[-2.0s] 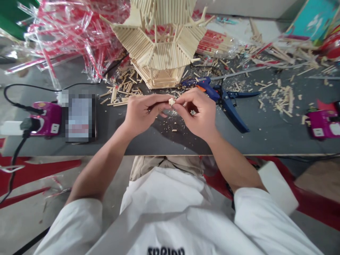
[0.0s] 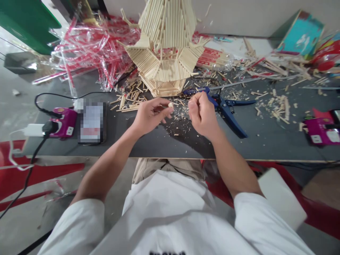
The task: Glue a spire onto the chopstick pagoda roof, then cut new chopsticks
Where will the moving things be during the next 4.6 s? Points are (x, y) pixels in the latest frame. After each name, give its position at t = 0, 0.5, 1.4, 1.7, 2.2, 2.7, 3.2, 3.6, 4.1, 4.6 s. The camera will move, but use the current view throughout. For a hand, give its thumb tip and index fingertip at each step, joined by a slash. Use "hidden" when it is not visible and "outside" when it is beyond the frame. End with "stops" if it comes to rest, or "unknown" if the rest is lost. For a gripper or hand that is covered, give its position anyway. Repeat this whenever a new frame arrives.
small wooden spire piece: (171, 106) (168, 103) (168, 103) (167, 101) (168, 103) (169, 107) (171, 109) (171, 111) stops
blue hot glue gun: (202, 91) (202, 91) (202, 93) (209, 89) (220, 76) (211, 79) (216, 85) (208, 89) (203, 93) (204, 92)
left hand: (175, 111)/(172, 108) (172, 106)/(169, 106) (168, 103)/(170, 103) (167, 101)/(170, 101) (167, 101)/(171, 102) (170, 104)/(172, 109) (172, 106)/(173, 110) (173, 109)/(171, 114) (175, 113)/(172, 115) (174, 112)/(171, 115)
right hand: (189, 104)/(191, 108) (195, 98)/(199, 100) (202, 103)/(216, 98) (213, 103)/(216, 96) (212, 93)/(218, 84) (202, 99)/(209, 85) (199, 98)/(210, 80) (195, 102)/(205, 85) (192, 105)/(199, 89) (192, 103)/(199, 88)

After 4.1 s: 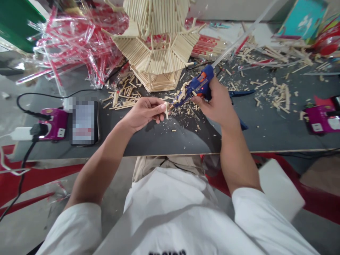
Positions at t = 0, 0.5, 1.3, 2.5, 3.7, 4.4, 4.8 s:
small wooden spire piece: (166, 109) (166, 109) (166, 108) (164, 105) stops
left hand: (169, 107)/(167, 111) (169, 107)/(167, 110) (169, 107)/(166, 110) (168, 105)/(165, 104) (166, 101)/(163, 101) (169, 104)/(165, 106) (168, 103)/(165, 103)
right hand: (188, 99)/(195, 80) (188, 96)/(195, 80) (190, 95)/(196, 78) (190, 95)/(195, 77) (188, 94)/(195, 80) (191, 92)/(196, 79) (189, 94)/(193, 82)

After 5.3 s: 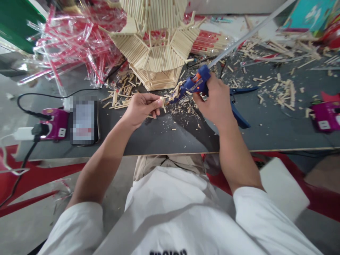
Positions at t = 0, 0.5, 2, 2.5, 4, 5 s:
small wooden spire piece: (162, 102) (162, 102) (164, 108) (150, 89) (161, 95) (164, 99)
blue hot glue gun: (196, 81) (196, 81) (199, 78) (211, 83) (209, 80) (209, 80)
left hand: (167, 102)/(165, 102) (167, 102)/(165, 102) (166, 107)/(164, 110) (154, 89)/(151, 89) (163, 98)/(162, 93) (166, 102)/(167, 98)
right hand: (191, 92)/(194, 79) (191, 92)/(194, 77) (195, 88)/(200, 72) (204, 86)/(216, 79) (171, 97)/(172, 99) (167, 101)/(170, 103)

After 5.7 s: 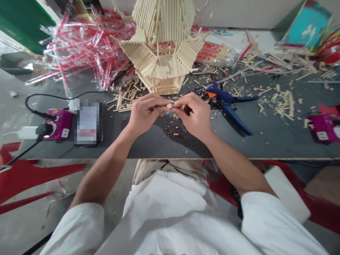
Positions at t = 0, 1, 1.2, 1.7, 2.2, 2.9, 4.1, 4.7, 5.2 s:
left hand: (170, 108)/(172, 104) (172, 112)/(169, 110) (173, 113)/(170, 111) (173, 114)/(168, 109) (172, 109)/(170, 108) (173, 109)/(169, 108) (173, 109)/(173, 105) (175, 112)/(167, 108) (173, 108)/(173, 104)

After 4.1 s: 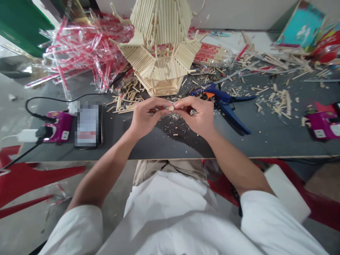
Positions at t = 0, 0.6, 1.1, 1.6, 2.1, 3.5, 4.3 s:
left hand: (172, 110)/(172, 106) (174, 113)/(166, 109) (172, 109)/(172, 105) (171, 108)/(172, 105) (172, 111)/(172, 108) (173, 113)/(173, 109) (174, 116)/(175, 114)
right hand: (173, 111)/(174, 109) (172, 111)/(173, 108) (173, 107)/(174, 105) (171, 113)/(170, 101) (171, 114)/(169, 108) (171, 115)/(173, 111) (170, 120)/(175, 114)

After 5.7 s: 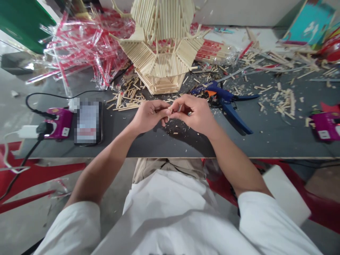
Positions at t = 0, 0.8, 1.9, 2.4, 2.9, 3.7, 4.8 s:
small wooden spire piece: (169, 110) (166, 107) (172, 107) (186, 90) (173, 98) hidden outside
left hand: (175, 112)/(172, 114) (173, 107)/(170, 109) (174, 113)/(175, 101) (170, 105)/(172, 102) (171, 103)/(173, 98) unknown
right hand: (170, 116)/(173, 112) (171, 116)/(174, 117) (171, 111)/(178, 105) (188, 94)/(182, 81) (180, 100)/(180, 99) (162, 128)/(162, 130) (202, 62)/(191, 64)

